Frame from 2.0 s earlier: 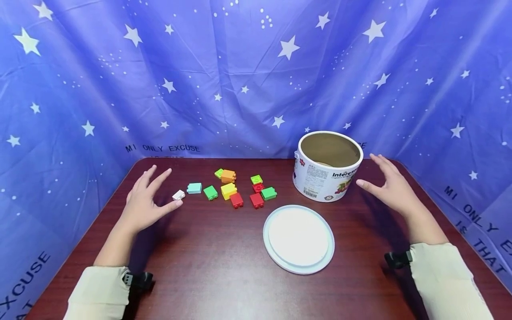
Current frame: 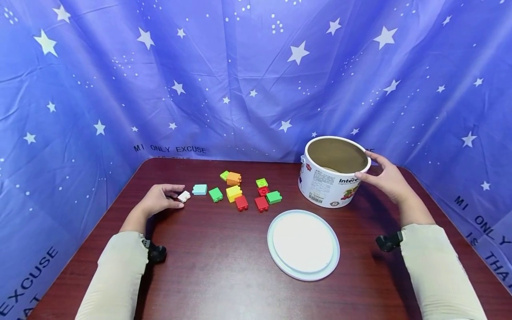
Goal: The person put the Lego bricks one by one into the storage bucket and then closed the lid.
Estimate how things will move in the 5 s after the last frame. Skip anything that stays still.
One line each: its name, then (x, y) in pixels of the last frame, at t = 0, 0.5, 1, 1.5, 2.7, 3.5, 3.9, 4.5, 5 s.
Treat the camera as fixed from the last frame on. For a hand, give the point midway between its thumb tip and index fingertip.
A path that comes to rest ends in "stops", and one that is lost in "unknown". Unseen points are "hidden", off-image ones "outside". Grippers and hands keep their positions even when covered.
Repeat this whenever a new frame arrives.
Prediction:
white toy brick: (185, 196) (184, 196) (186, 198) (193, 195) (229, 182) (252, 175) (263, 170) (284, 163) (304, 158)
left hand: (185, 197) (188, 198) (190, 200) (197, 197) (234, 184) (258, 178) (270, 173) (290, 165) (310, 160)

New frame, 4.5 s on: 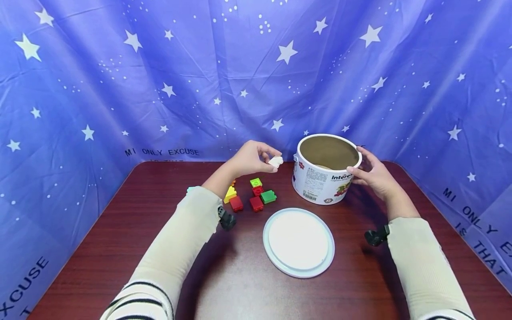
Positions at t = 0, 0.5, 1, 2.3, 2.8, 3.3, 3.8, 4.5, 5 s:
white toy brick: (276, 162) (295, 156) (308, 151) hidden hidden hidden hidden hidden hidden
left hand: (283, 164) (302, 158) (315, 152) (313, 150) (299, 152) (286, 158) (275, 169) (252, 176) (232, 180)

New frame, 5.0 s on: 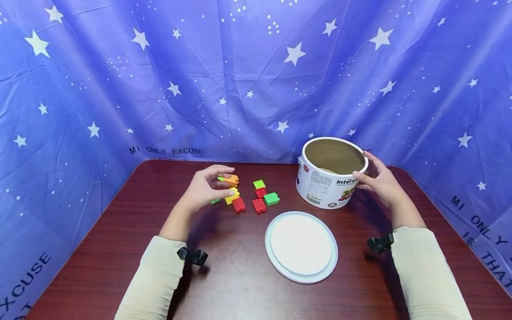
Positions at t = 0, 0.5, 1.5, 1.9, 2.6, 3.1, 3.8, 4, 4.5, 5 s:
light blue toy brick: (197, 191) (197, 191) (197, 191) (197, 191) (200, 196) (198, 194) (212, 190) (218, 188) (231, 183) (246, 175)
left hand: (236, 182) (217, 182) (195, 188) (196, 191) (201, 196) (198, 194) (214, 191) (219, 189) (234, 184) (248, 176)

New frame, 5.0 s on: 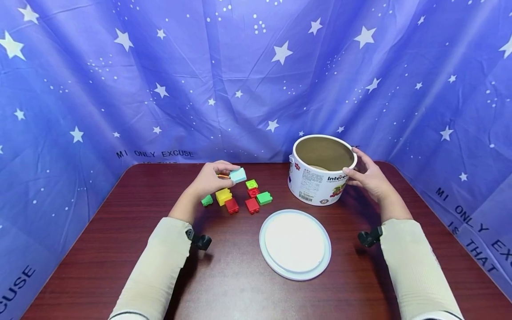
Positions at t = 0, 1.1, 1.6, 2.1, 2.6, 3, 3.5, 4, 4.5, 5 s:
light blue toy brick: (238, 175) (266, 165) (279, 161) (296, 153) (307, 149) hidden hidden hidden hidden hidden
left hand: (240, 176) (268, 166) (282, 161) (298, 152) (310, 149) (315, 149) (305, 148) (290, 153) (271, 153) (254, 159)

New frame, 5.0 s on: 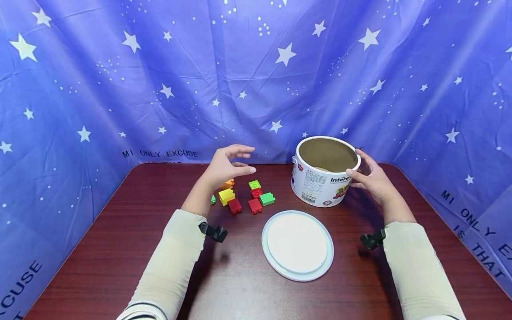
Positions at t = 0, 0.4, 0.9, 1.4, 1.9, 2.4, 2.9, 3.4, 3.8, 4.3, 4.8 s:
left hand: (258, 160) (247, 163) (228, 172) (216, 179) (210, 189) (213, 196) (217, 200) (215, 203) (215, 206) (216, 204) (222, 197)

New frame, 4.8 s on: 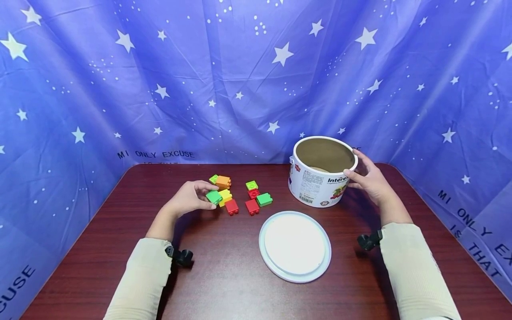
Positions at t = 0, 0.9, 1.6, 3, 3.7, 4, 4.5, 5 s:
green toy brick: (214, 197) (232, 188) (249, 175) (294, 153) (307, 150) hidden hidden hidden
left hand: (219, 199) (237, 190) (255, 176) (302, 154) (314, 150) (315, 149) (311, 153) (303, 157)

